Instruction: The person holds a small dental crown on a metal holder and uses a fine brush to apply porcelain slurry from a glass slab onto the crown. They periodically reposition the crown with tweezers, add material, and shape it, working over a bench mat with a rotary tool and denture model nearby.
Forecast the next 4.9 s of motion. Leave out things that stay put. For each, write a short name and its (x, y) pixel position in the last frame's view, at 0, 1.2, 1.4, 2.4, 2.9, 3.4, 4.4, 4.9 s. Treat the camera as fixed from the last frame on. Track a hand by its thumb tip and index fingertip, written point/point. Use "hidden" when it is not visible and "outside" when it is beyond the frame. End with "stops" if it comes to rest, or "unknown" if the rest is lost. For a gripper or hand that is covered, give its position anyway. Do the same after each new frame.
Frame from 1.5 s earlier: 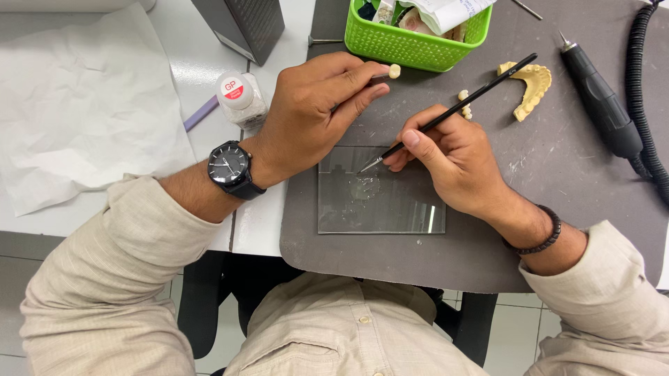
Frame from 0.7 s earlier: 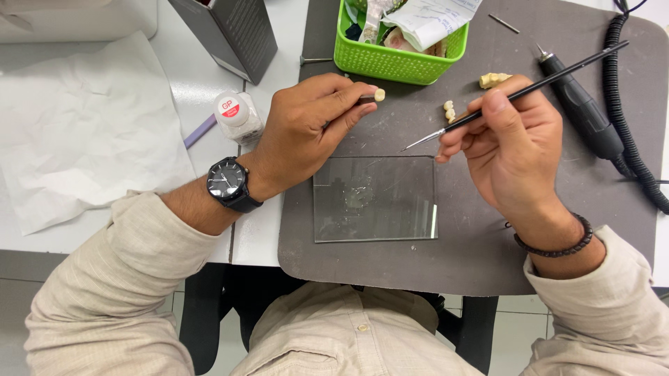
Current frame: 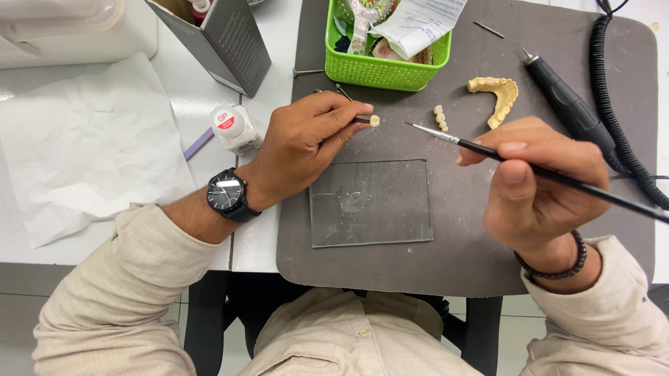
black fine-tipped brush: (538, 170) (519, 198) (520, 196) (519, 205) stops
metal forceps with dental crown: (362, 119) (363, 128) (363, 127) (363, 133) stops
right hand: (517, 166)/(521, 141) (463, 179)/(475, 159) (464, 178)/(475, 159) (464, 188)/(478, 169) (470, 185)/(481, 172) (467, 184)/(479, 170) stops

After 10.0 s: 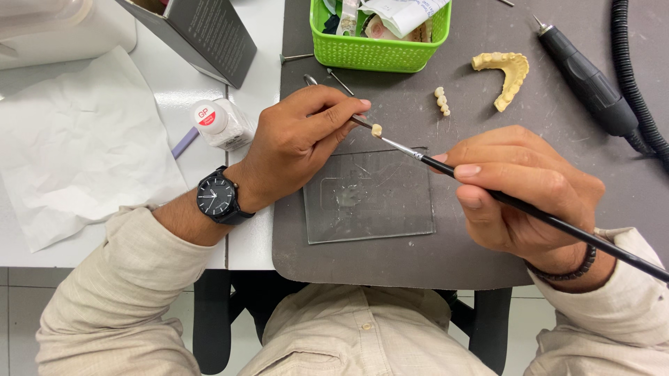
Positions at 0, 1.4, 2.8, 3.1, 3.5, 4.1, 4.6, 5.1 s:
black fine-tipped brush: (525, 207) (524, 204) (612, 108) (450, 104) (430, 99) (610, 78) (586, 107) (543, 182)
metal forceps with dental crown: (359, 121) (358, 122) (340, 81) (373, 125) (386, 152) (346, 97) stops
left hand: (353, 124)/(365, 103) (352, 124)/(365, 104) (349, 99)/(358, 85) (375, 142)/(398, 136) (387, 170)/(413, 164) (360, 120)/(372, 91) (343, 109)/(356, 92) (353, 107)/(356, 95)
right hand: (460, 181)/(475, 167) (466, 176)/(484, 164) (486, 104)/(530, 73) (443, 93)/(452, 72) (462, 85)/(449, 67) (555, 68)/(549, 50) (536, 95)/(551, 76) (457, 147)/(471, 132)

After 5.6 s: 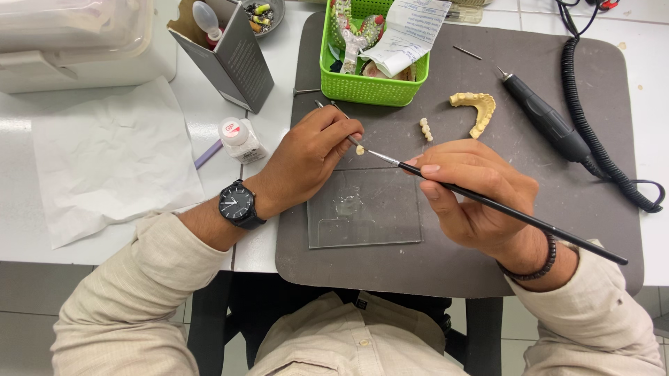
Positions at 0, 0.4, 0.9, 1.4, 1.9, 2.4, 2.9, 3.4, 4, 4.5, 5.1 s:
black fine-tipped brush: (498, 207) (493, 212) (496, 217) (499, 218) (497, 219) (497, 221) (494, 222) (540, 135) (435, 119) (402, 133) (421, 130)
metal forceps with dental crown: (352, 139) (352, 141) (351, 142) (351, 143) (351, 143) (351, 144) (351, 144) (329, 126) (354, 147) (368, 169) (363, 166)
left hand: (353, 142)/(359, 132) (353, 143)/(359, 132) (351, 144)/(359, 134) (352, 144)/(359, 134) (350, 144)/(358, 134) (351, 145)/(359, 134) (351, 145)/(359, 134) (348, 127)/(351, 111) (362, 148)/(382, 156) (378, 173)/(395, 184) (373, 169)/(396, 166)
right hand: (421, 179)/(433, 166) (418, 181)/(430, 171) (417, 183)/(428, 174) (418, 184)/(431, 174) (415, 185)/(426, 176) (415, 188)/(426, 177) (413, 189)/(424, 177) (486, 134)/(523, 93) (441, 111)/(444, 98) (430, 118)/(416, 108) (443, 119)/(439, 107)

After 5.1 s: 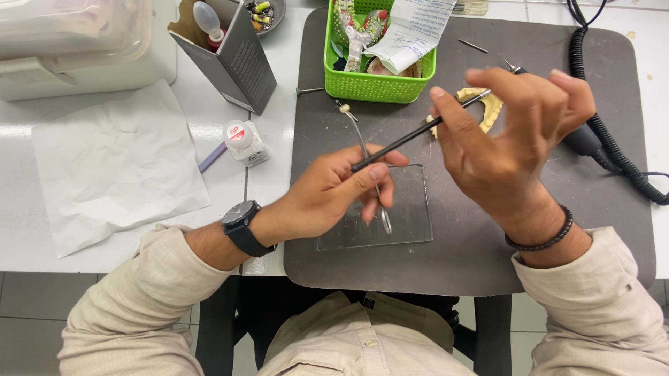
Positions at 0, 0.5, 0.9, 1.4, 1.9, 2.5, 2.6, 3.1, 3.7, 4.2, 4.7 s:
black fine-tipped brush: (426, 126) (532, 161) (511, 208) (510, 215) (504, 218) (559, 131) (461, 132) (408, 142) (542, 164) (506, 217) (504, 218)
metal forceps with dental crown: (369, 164) (351, 136) (354, 142) (355, 142) (355, 143) (346, 139) (355, 148) (372, 173) (346, 133) (351, 142) (351, 143)
left hand: (379, 167)/(402, 163) (353, 140)/(355, 132) (354, 143)/(354, 131) (354, 145)/(356, 133) (354, 144)/(355, 136) (359, 142)/(372, 150) (366, 151)/(382, 162) (383, 177)/(397, 192) (351, 138)/(357, 127) (356, 144)/(360, 132) (359, 144)/(361, 131)
right hand: (449, 114)/(445, 102) (464, 141)/(474, 127) (430, 180)/(444, 169) (426, 182)/(440, 172) (422, 188)/(440, 177) (453, 137)/(480, 100) (446, 133)/(459, 108) (423, 128)/(416, 113) (473, 133)/(475, 124) (429, 192)/(439, 177) (425, 193)/(436, 178)

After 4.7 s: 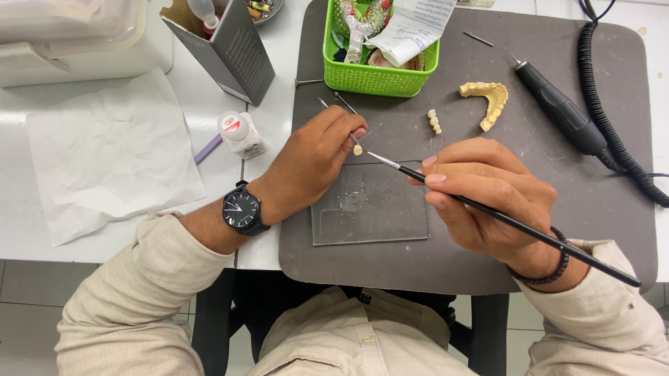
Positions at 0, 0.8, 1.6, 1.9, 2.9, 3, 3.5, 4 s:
black fine-tipped brush: (504, 217) (567, 88) (416, 175) (417, 173) (548, 104) (491, 103) (425, 120) (584, 109)
metal forceps with dental crown: (351, 137) (355, 132) (384, 170) (383, 171) (376, 142) (378, 144) (382, 150) (376, 142)
left hand: (359, 139)/(362, 125) (362, 138)/(370, 100) (383, 186)/(386, 157) (384, 185)/(384, 160) (373, 163)/(392, 163) (374, 165)/(394, 164) (379, 171)/(400, 170) (378, 158)/(383, 132)
right hand: (424, 190)/(436, 175) (540, 85)/(535, 71) (380, 180)/(383, 160) (380, 180)/(382, 162) (456, 116)/(485, 85) (452, 118)/(476, 87) (447, 118)/(440, 98) (521, 113)/(535, 94)

